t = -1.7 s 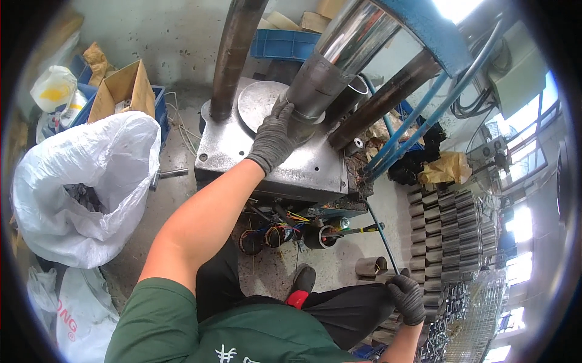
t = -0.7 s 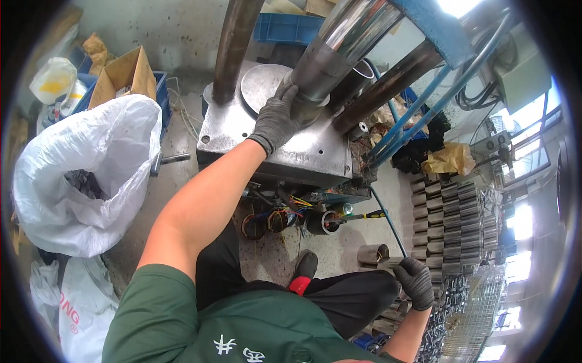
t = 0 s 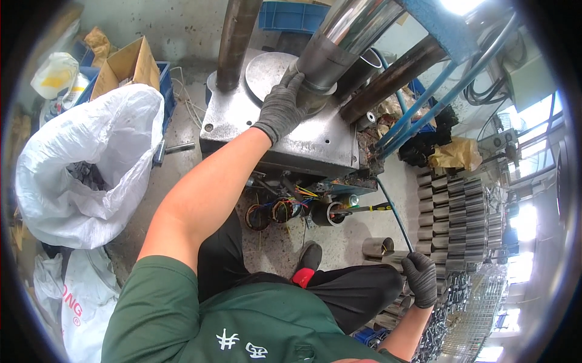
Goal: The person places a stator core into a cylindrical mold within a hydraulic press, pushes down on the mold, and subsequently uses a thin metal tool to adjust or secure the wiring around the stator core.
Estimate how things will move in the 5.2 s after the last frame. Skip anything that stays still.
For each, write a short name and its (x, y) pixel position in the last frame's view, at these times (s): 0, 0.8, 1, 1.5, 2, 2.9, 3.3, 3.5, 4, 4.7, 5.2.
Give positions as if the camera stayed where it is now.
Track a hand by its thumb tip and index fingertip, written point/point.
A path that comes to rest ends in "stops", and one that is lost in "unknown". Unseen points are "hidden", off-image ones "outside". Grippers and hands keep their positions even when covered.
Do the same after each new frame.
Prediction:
press lever with ball knob: (397, 216) (398, 215) (397, 208) (397, 215) (399, 215) (399, 213) (399, 209) (398, 213) (398, 209) (424, 172) (424, 174)
left hand: (305, 106)/(299, 75) (305, 105)/(300, 75) (305, 104)/(298, 74) (307, 104)/(300, 75) (306, 105)/(300, 76) (305, 105)/(300, 75) (306, 104)/(301, 73) (305, 104)/(300, 74) (303, 104)/(299, 75) (260, 120)/(241, 94) (305, 182)/(320, 156)
right hand: (403, 262)/(406, 265) (404, 264)/(403, 258) (414, 256)/(411, 241) (407, 265)/(400, 258) (409, 264)/(402, 256) (410, 259)/(405, 252) (415, 255)/(411, 247) (410, 260)/(405, 252) (414, 257)/(408, 250) (472, 144)/(471, 134) (468, 136)/(469, 139)

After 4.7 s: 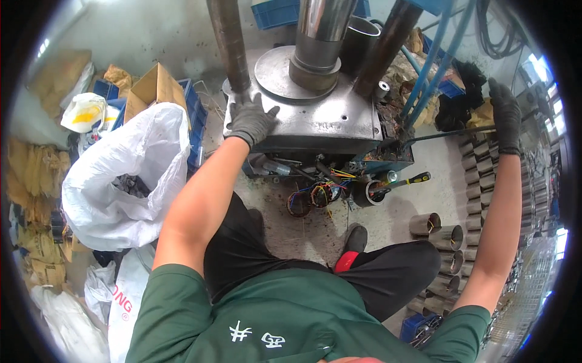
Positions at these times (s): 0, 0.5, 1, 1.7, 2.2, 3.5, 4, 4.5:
shiny steel tube housing: (325, 15) (325, 15) (325, 15) (325, 15) (325, 15) (357, 121) (341, 145) (337, 145)
gray cylindrical metal mold: (316, 54) (316, 54) (316, 54) (316, 54) (316, 54) (334, 74) (320, 93) (312, 87)
press lever with ball knob: (452, 133) (450, 134) (451, 132) (449, 134) (438, 171) (449, 181) stops
left hand: (278, 112)/(255, 92) (330, 161)/(339, 133) (336, 133)/(339, 105) (342, 138)/(344, 111) (360, 195)/(373, 185) (329, 97)/(320, 82) (343, 83)/(330, 81) (338, 73)/(317, 64)
right hand: (493, 93)/(490, 81) (484, 83)/(488, 87) (480, 82)/(484, 87) (485, 91)/(488, 97) (452, 199)/(459, 168) (340, 158)/(338, 144) (345, 157)/(336, 158) (357, 164)/(343, 164)

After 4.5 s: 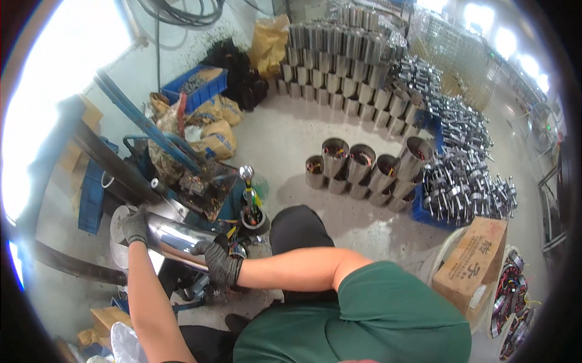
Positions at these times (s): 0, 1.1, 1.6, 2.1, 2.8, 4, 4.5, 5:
shiny steel tube housing: (185, 245) (378, 146) (385, 148) hidden hidden hidden hidden hidden
gray cylindrical metal mold: (147, 230) (169, 231) (165, 235) (175, 223) (178, 223) (120, 200) (110, 219) (110, 219)
left hand: (142, 208)/(133, 216) (135, 213)/(125, 225) (138, 211)/(125, 218) (141, 212)/(138, 213) (161, 237)/(167, 238) (142, 221)/(149, 218) (144, 252)/(142, 250) (130, 253)/(134, 254)
right hand: (192, 247)/(190, 255) (356, 149)/(361, 147) (366, 132)/(375, 135) (251, 199)/(245, 190) (168, 230)/(168, 234) (101, 185)/(98, 196) (81, 196)/(79, 192) (237, 267)/(227, 267)

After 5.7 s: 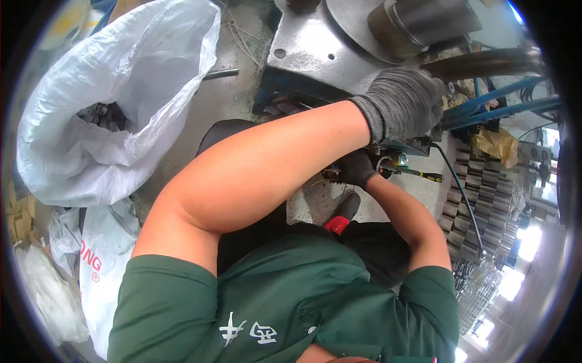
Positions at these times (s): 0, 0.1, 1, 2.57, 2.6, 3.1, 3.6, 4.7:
stator core with colored wires: (335, 171) (346, 179) (440, 132) (454, 133) (453, 132) (408, 123) (401, 73) (416, 74)
left hand: (440, 111)/(430, 102) (442, 109)/(433, 99) (411, 152)/(428, 92) (419, 149)/(466, 102) (420, 151)/(463, 100) (394, 118)/(396, 97) (380, 77)/(383, 64) (401, 83)/(405, 70)
right hand: (336, 170)/(336, 150) (355, 178)/(355, 162) (434, 141)/(435, 125) (445, 158)/(456, 115) (444, 157)/(455, 115) (435, 129)/(443, 99) (427, 105)/(431, 98) (454, 168)/(456, 148)

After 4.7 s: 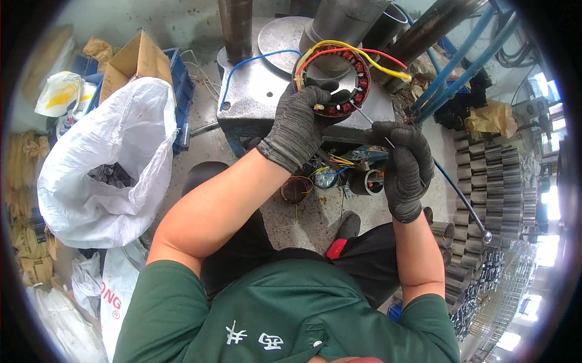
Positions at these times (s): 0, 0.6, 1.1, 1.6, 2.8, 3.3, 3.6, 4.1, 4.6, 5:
stator core with colored wires: (332, 81) (335, 81) (337, 80) (349, 94) (336, 93) (340, 96) (345, 103) stops
thin metal pick tool: (375, 124) (372, 124) (358, 118) (354, 124) (382, 129) (375, 133) (381, 140) (413, 147) (423, 144) (439, 133)
left hand: (324, 94)/(331, 81) (329, 95)/(326, 70) (335, 98)/(324, 73) (341, 103)/(329, 80) (324, 102)/(324, 86) (329, 102)/(330, 89) (334, 105)/(333, 93) (332, 106)/(332, 103) (333, 109)/(334, 97) (334, 109)/(335, 93)
right hand: (399, 154)/(393, 133) (391, 152)/(387, 134) (371, 145)/(366, 137) (362, 151)/(356, 139) (405, 148)/(400, 131) (380, 144)/(376, 136) (390, 156)/(388, 140) (417, 147)/(416, 134) (434, 146)/(430, 130) (457, 145)/(458, 126)

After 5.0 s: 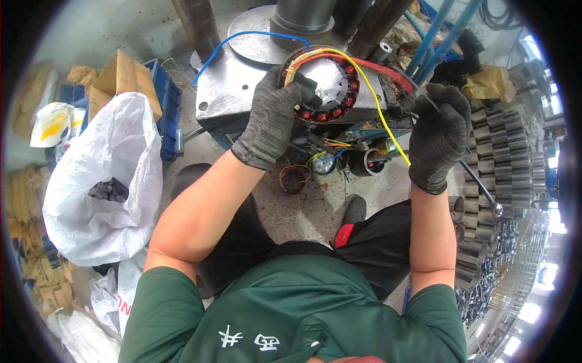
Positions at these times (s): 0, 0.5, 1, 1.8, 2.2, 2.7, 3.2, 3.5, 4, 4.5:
stator core with colored wires: (320, 85) (317, 79) (324, 80) (349, 118) (322, 96) (321, 94) (325, 100) (321, 100) (320, 98) (325, 98)
thin metal pick tool: (427, 98) (400, 88) (389, 89) (408, 110) (416, 121) (407, 117) (408, 117) (374, 115) (396, 122) (403, 119)
left hand: (306, 90)/(308, 74) (301, 84)/(308, 67) (300, 73)/(317, 76) (351, 146)/(345, 93) (315, 105)/(315, 91) (304, 101)/(306, 94) (307, 106)/(311, 96) (308, 114)/(319, 87) (307, 106)/(307, 100) (308, 108)/(316, 94)
right hand: (450, 109)/(447, 88) (425, 92)/(417, 78) (410, 90)/(399, 74) (349, 117)/(355, 95) (394, 102)/(386, 88) (426, 110)/(422, 89) (417, 106)/(410, 90) (382, 117)/(377, 110) (397, 112)/(392, 103) (409, 108)/(404, 97)

